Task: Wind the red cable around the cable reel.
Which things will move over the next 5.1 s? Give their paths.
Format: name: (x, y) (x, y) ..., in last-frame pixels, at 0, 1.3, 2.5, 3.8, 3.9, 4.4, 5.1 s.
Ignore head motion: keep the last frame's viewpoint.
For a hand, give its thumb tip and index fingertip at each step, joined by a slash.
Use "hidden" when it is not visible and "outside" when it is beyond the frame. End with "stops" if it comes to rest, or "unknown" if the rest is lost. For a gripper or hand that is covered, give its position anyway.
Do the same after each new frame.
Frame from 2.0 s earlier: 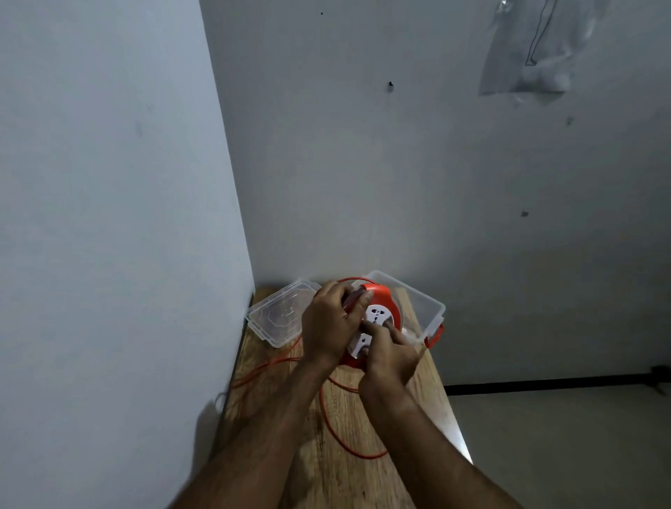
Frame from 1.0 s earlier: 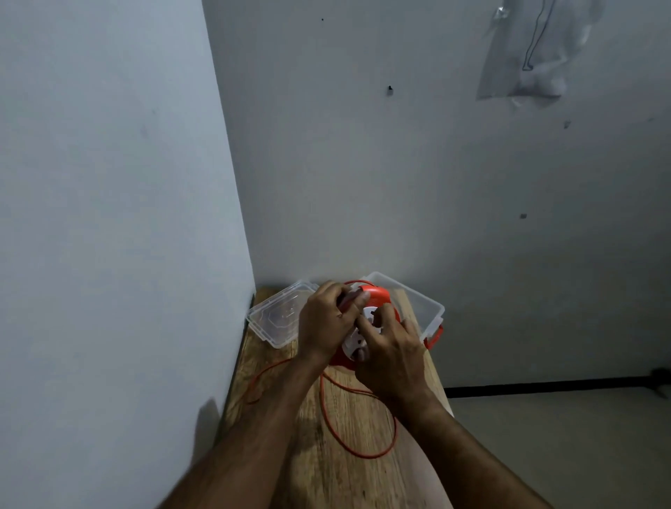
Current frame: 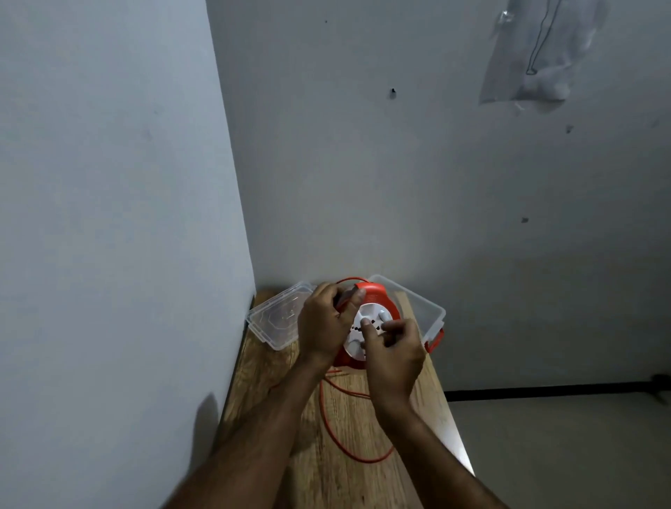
right hand: (365, 321)/(381, 321) (369, 309)/(377, 337) (347, 341)/(366, 309) (354, 360)/(363, 321) (347, 354)/(368, 316) (346, 327)/(372, 311) (372, 324)/(384, 338)

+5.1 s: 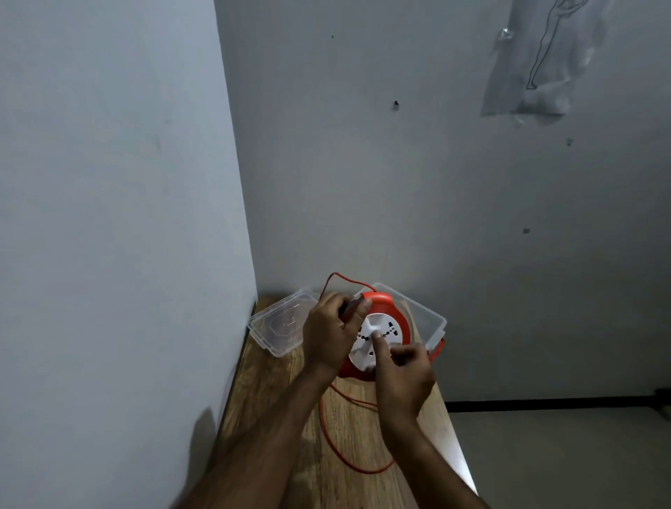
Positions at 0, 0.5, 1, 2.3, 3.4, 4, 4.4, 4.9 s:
right hand: (373, 332)/(385, 347) (359, 372)/(351, 352) (351, 342)/(365, 316) (346, 366)/(358, 327) (361, 333)/(373, 339) (344, 371)/(367, 330) (341, 352)/(359, 322) (361, 325)/(378, 339)

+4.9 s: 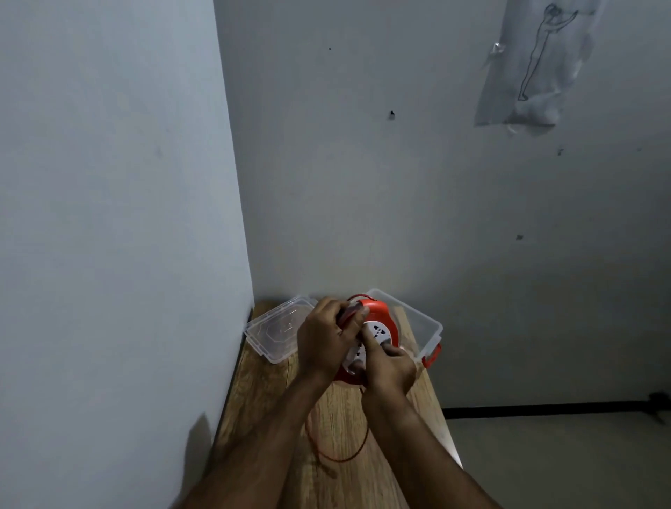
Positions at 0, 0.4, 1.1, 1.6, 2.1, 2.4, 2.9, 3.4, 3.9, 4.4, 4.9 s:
right hand: (358, 330)/(375, 344) (370, 329)/(376, 348) (351, 375)/(346, 353) (343, 348)/(359, 320) (361, 332)/(375, 355) (361, 343)/(372, 344) (352, 385)/(342, 357) (354, 377)/(348, 350) (344, 372)/(358, 340) (361, 340)/(384, 337) (362, 345)/(380, 339)

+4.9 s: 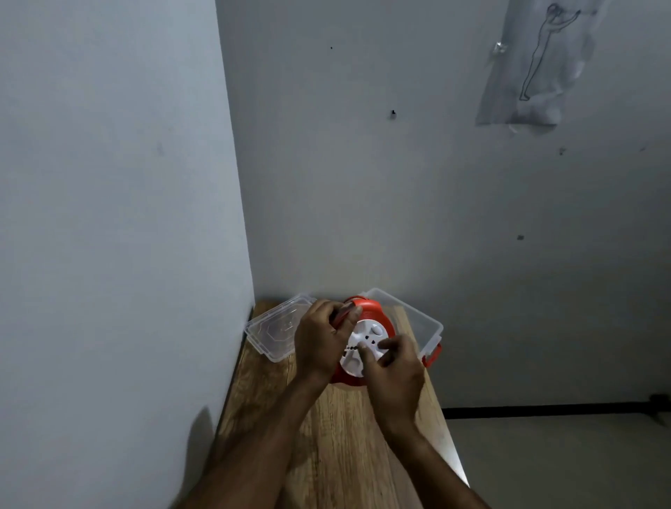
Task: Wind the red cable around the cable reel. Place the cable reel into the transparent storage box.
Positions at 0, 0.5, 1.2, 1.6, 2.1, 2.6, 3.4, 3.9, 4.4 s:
red and white cable reel with red cable: (364, 343) (365, 344) (365, 344) (368, 344) (365, 340) (364, 348) (308, 389) (271, 456) (265, 482)
left hand: (357, 307)/(346, 312) (363, 310)/(352, 310) (359, 308)/(349, 312) (363, 309)/(351, 310) (350, 303)/(342, 310) (338, 311)/(337, 322) (278, 357)/(275, 360) (237, 426)/(241, 435) (234, 454)/(230, 449)
right hand: (362, 344)/(380, 339) (342, 377)/(366, 330) (347, 334)/(374, 327) (359, 334)/(381, 339) (392, 326)/(399, 331) (384, 335)/(394, 323) (325, 373)/(328, 360) (287, 430)/(294, 414) (280, 455)/(292, 434)

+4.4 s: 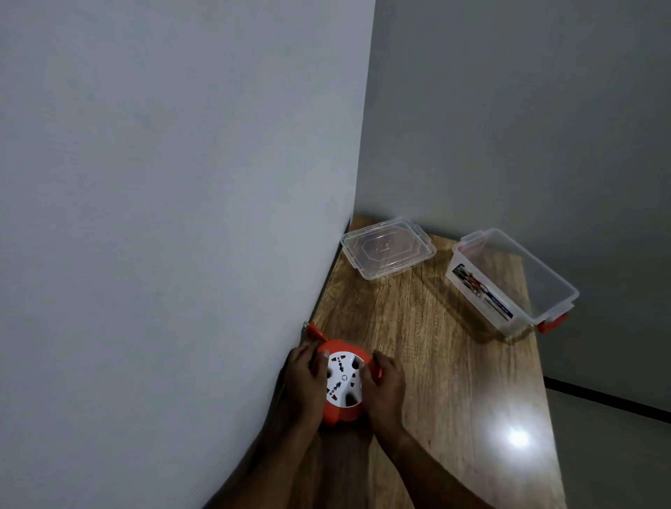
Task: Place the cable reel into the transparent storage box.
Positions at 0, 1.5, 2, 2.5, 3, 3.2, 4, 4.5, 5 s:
transparent storage box: (508, 282) (501, 281) (499, 283) (487, 289) (467, 327) (466, 350) (473, 374) (484, 378) (484, 378)
left hand: (324, 351)/(320, 345) (482, 236)/(469, 234) (486, 232)/(481, 242) (465, 238)/(462, 247) (435, 295)/(427, 302) (434, 326)/(420, 325) (405, 339)/(393, 327) (318, 357)/(309, 353) (327, 373)/(303, 361)
right hand: (364, 365)/(376, 351) (546, 295)/(570, 293) (544, 297)/(577, 292) (542, 301)/(563, 291) (533, 347)/(550, 318) (535, 371)/(550, 340) (535, 361)/(558, 332) (369, 355)/(379, 322) (353, 369)/(364, 350)

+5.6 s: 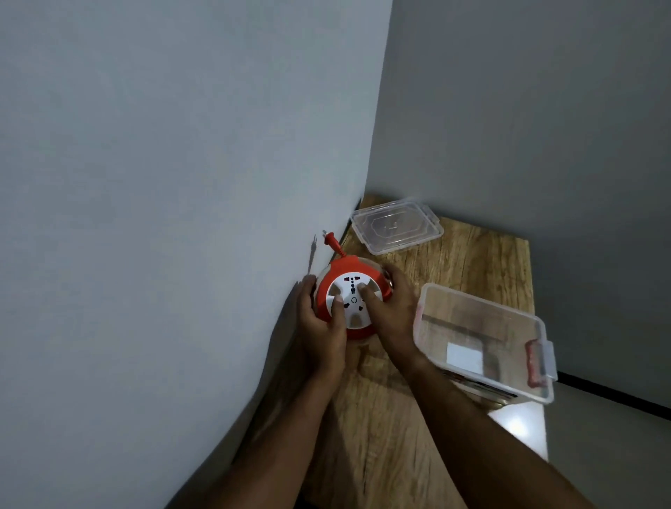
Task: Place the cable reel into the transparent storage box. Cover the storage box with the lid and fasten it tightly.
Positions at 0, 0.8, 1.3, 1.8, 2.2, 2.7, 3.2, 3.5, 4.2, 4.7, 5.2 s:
red and white cable reel with red cable: (353, 298) (464, 332) (455, 347) stops
transparent plastic lid: (396, 226) (396, 226) (396, 226) (396, 226) (396, 226) (396, 226) (398, 223) (392, 231) (395, 233) (433, 231) (479, 244)
left hand: (339, 288)/(312, 275) (464, 316)/(486, 285) (459, 330)/(489, 307) (458, 329)/(495, 311) (465, 326)/(491, 310) (443, 260)/(440, 236) (376, 222)/(370, 211) (369, 225)/(353, 216) (375, 222)/(361, 209) (408, 210)/(395, 199) (443, 214)/(442, 206)
right hand: (361, 283)/(382, 264) (485, 335)/(507, 335) (500, 330)/(486, 339) (518, 343)/(509, 344) (514, 338)/(506, 349) (474, 261)/(478, 262) (441, 219)/(446, 217) (429, 219)/(436, 214) (428, 206)/(429, 215) (483, 225)/(488, 219) (552, 241)/(560, 238)

